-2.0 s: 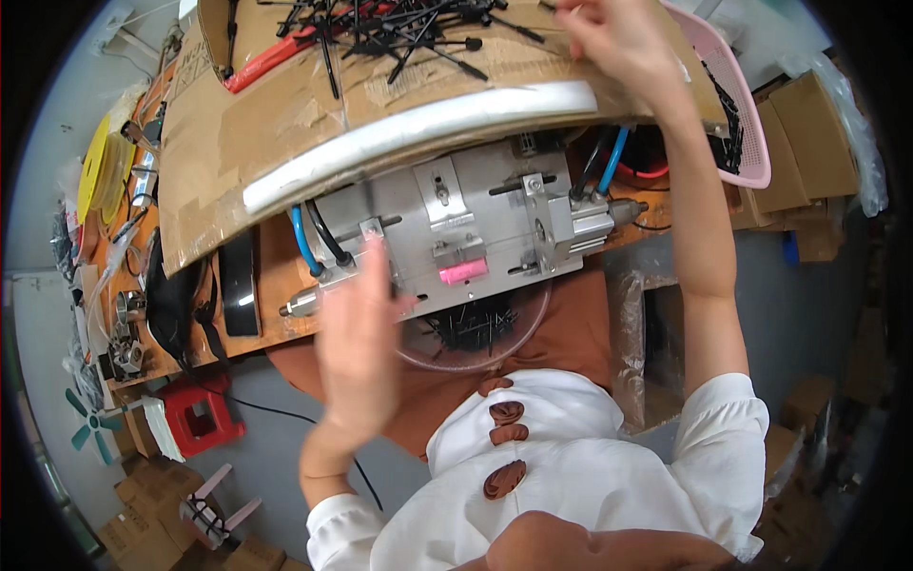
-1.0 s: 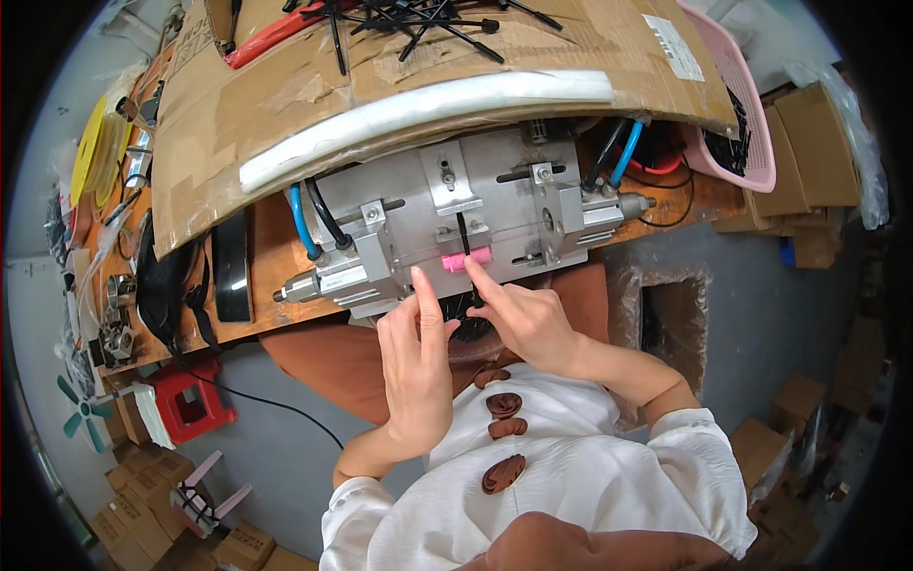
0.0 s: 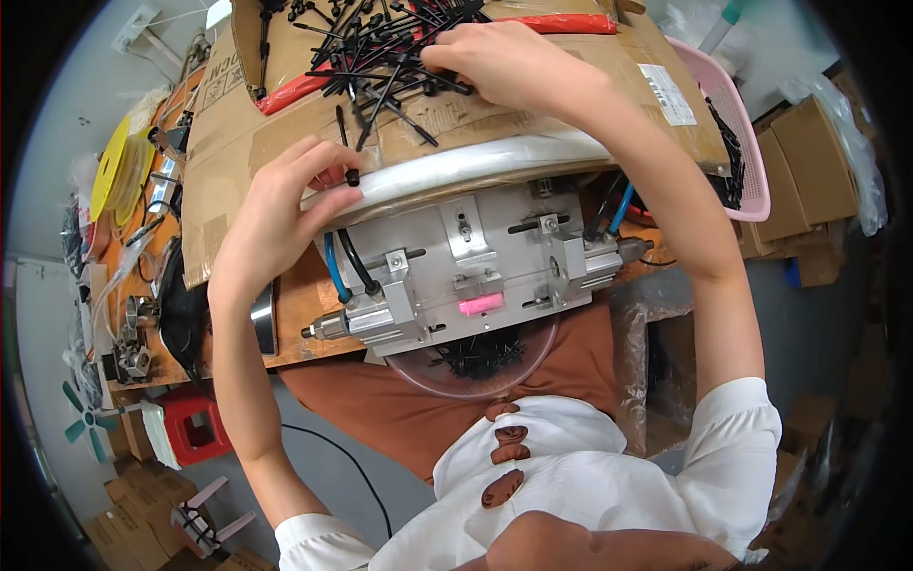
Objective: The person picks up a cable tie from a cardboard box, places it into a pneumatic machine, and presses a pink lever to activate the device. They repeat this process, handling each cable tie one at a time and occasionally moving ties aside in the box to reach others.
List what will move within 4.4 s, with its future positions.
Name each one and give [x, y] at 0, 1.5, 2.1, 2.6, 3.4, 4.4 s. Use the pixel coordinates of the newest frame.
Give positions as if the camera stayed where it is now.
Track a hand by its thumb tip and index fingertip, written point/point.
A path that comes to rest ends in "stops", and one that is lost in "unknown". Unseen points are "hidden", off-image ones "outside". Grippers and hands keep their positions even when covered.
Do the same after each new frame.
black cable tie: [345, 144] [479, 284] hidden hidden hidden hidden
black cable tie: hidden [567, 304] [476, 291] [491, 302] hidden hidden
black cable tie: hidden [439, 124] [463, 137] [325, 116] [479, 284] hidden
black cable tie: hidden hidden hidden hidden [669, 111] [480, 309]
left hand: [354, 189]/[353, 162] [479, 338]/[495, 274] [476, 143]/[457, 125] [296, 187]/[293, 161] [479, 355]/[482, 299] [251, 121]/[279, 95]
right hand: [466, 72]/[439, 62] [557, 320]/[570, 268] [486, 355]/[477, 304] [497, 67]/[500, 59] [677, 165]/[673, 133] [520, 231]/[523, 188]

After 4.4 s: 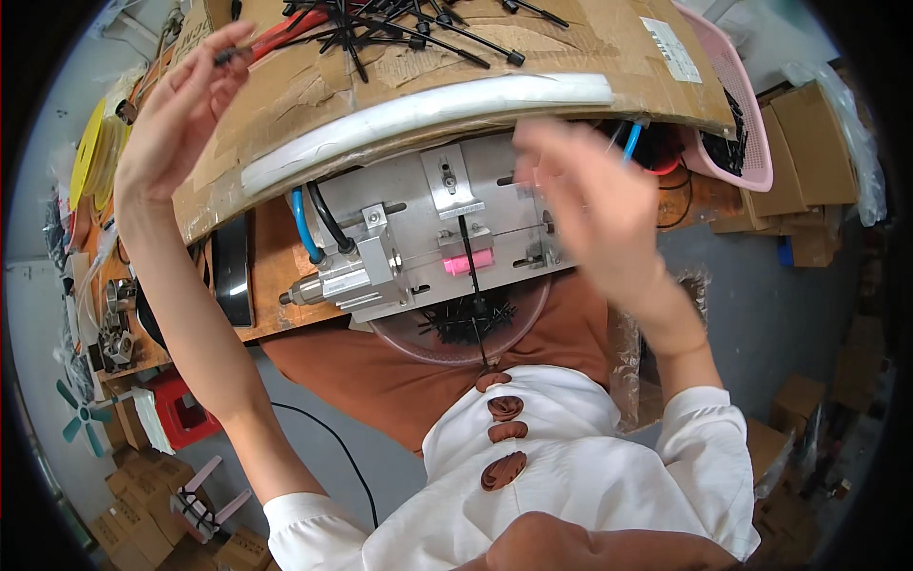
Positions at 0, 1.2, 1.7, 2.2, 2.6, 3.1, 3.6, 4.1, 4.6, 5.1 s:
black cable tie: [228, 54] [474, 268] hidden hidden hidden hidden hidden hidden hidden hidden
black cable tie: hidden [503, 245] [471, 250] [475, 268] hidden hidden hidden hidden hidden hidden
black cable tie: hidden hidden hidden hidden hidden [243, 20] [464, 238] [478, 278] hidden hidden
black cable tie: hidden hidden hidden hidden hidden hidden [645, 37] [544, 270] [470, 250] [474, 261]
left hand: [225, 69]/[256, 43] [459, 328]/[454, 268] [441, 329]/[428, 271] [414, 99]/[405, 60] [364, 76]/[366, 48] [213, 37]/[249, 16] [472, 318]/[470, 260] [451, 279]/[459, 215] [358, 101]/[369, 91] [392, 73]/[404, 52]
right hand: [517, 179]/[521, 131] [512, 307]/[512, 258] [484, 309]/[474, 263] [498, 127]/[482, 84] [485, 8]/[480, 5] outside [699, 68]/[659, 43] [535, 298]/[542, 240] [482, 312]/[471, 258] [488, 23]/outside

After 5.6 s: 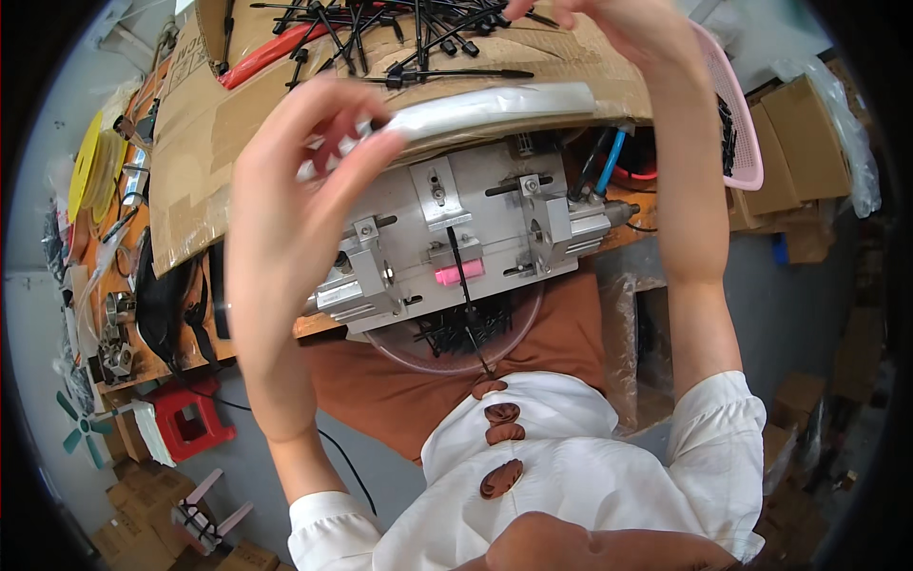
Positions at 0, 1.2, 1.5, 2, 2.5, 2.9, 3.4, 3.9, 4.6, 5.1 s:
black cable tie: [539, 19] [453, 260] [464, 269] hidden hidden hidden hidden hidden hidden hidden
black cable tie: hidden [378, 92] [363, 147] [456, 250] [452, 252] [453, 271] hidden hidden hidden hidden
black cable tie: [464, 73] [464, 73] [464, 73] [447, 71] [431, 69] [531, 128] [455, 258] hidden hidden hidden
black cable tie: hidden hidden hidden hidden hidden [420, 54] [379, 78] [448, 259] [452, 252] [461, 276]
left hand: [401, 150]/[380, 125] [389, 96]/[367, 73] [393, 224]/[391, 194] [459, 329]/[461, 269] [461, 323]/[460, 268] [417, 210]/[432, 149] [339, 114]/[343, 78] [474, 330]/[452, 279] [474, 317]/[461, 255] [380, 59]/[377, 38]
right hand: outside [471, 328]/[459, 279] [489, 282]/[470, 228] [479, 31]/[465, 29] [463, 58]/[457, 50] [550, 237]/[549, 186] [475, 324]/[459, 279] [513, 311]/[518, 253] [543, 288]/[553, 230] [537, 0]/outside

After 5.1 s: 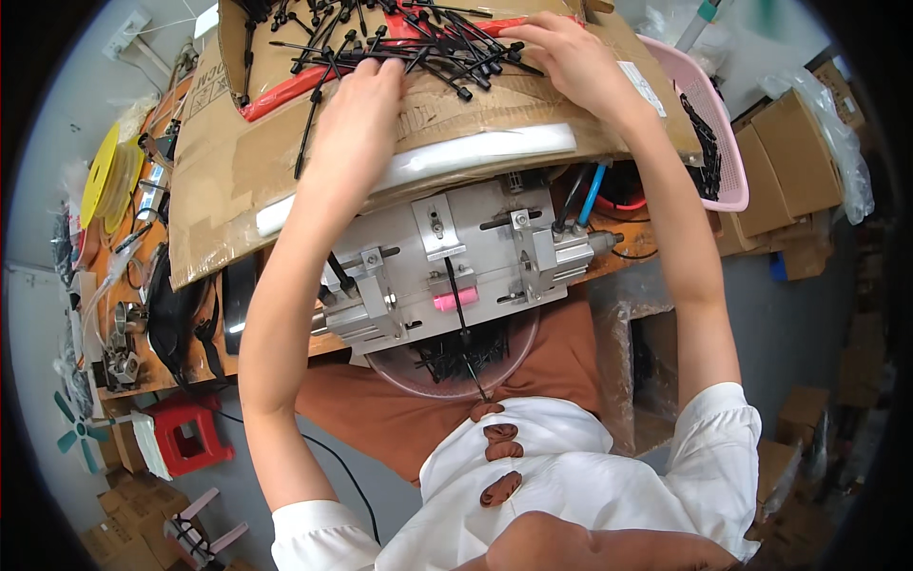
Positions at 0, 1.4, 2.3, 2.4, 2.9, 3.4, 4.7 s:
black cable tie: hidden [504, 29] [458, 73] [452, 79] [584, 60] [600, 131] hidden
left hand: [388, 102]/[386, 83] outside [290, 111]/[309, 85] [274, 112]/[294, 75] [475, 352]/[455, 299] [475, 345]/[459, 291] [398, 135]/[375, 120]
right hand: [528, 45]/[511, 26] [536, 57]/[536, 41] [495, 78]/[488, 60] [491, 78]/[484, 60] [618, 81]/[596, 68] [573, 229]/[582, 190] [483, 71]/[468, 60]

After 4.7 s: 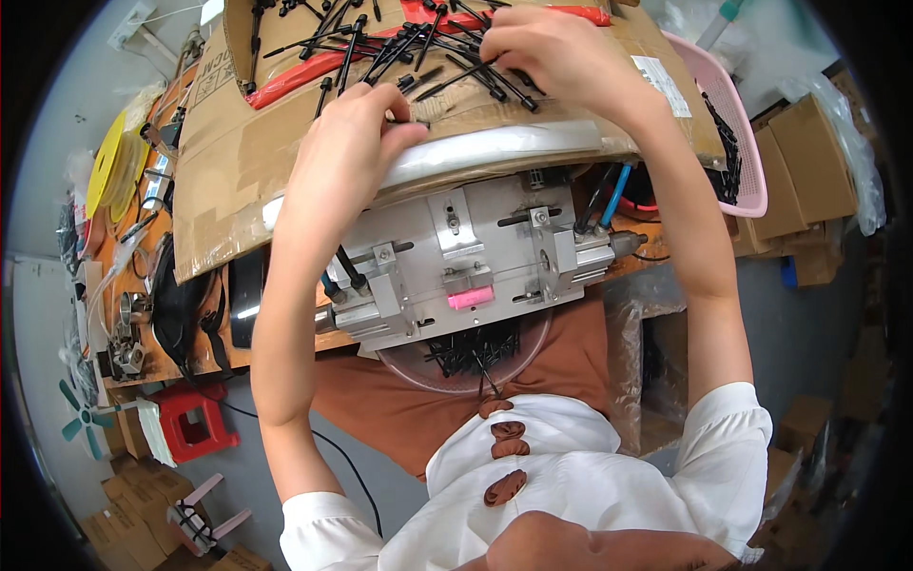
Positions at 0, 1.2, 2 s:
black cable tie: [407, 123] [466, 277] hidden
black cable tie: [456, 79] [571, 257] [473, 320]
black cable tie: hidden [405, 113] [431, 265]
left hand: [414, 125]/[390, 109] [471, 343]/[472, 286] [429, 332]/[428, 269]
right hand: [505, 61]/[490, 49] [554, 300]/[561, 266] [526, 154]/[534, 110]

